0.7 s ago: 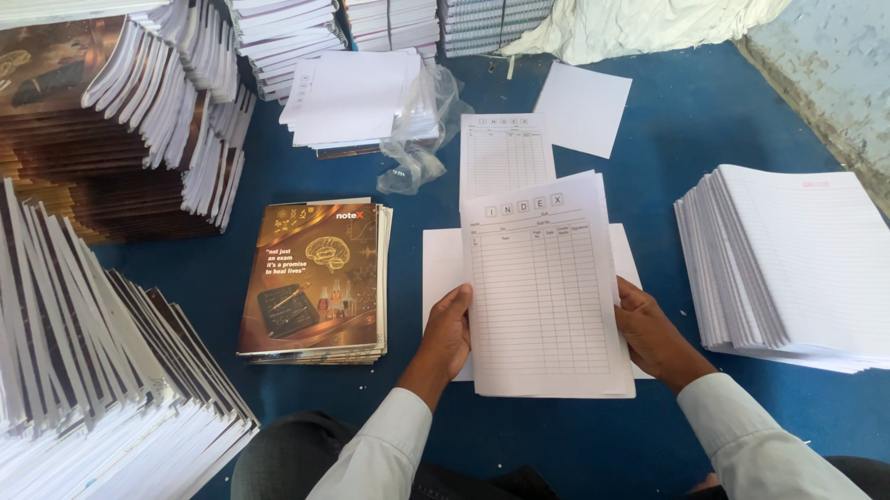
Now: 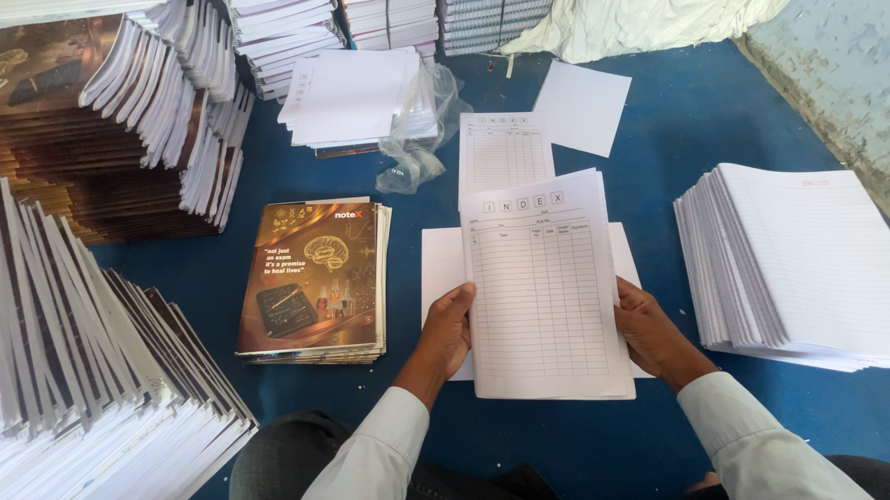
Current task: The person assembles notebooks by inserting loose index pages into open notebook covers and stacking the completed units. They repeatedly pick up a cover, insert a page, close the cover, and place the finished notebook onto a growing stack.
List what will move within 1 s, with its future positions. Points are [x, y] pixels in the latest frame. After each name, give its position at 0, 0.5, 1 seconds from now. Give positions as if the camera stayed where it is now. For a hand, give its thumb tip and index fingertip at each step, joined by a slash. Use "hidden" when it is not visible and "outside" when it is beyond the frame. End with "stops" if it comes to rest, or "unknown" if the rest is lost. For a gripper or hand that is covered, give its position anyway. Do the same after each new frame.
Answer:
left hand: [471, 281]/[491, 286] [489, 296]/[499, 293] [494, 288]/[509, 286]
right hand: [590, 300]/[577, 282] [583, 306]/[570, 289] [628, 265]/[563, 298]

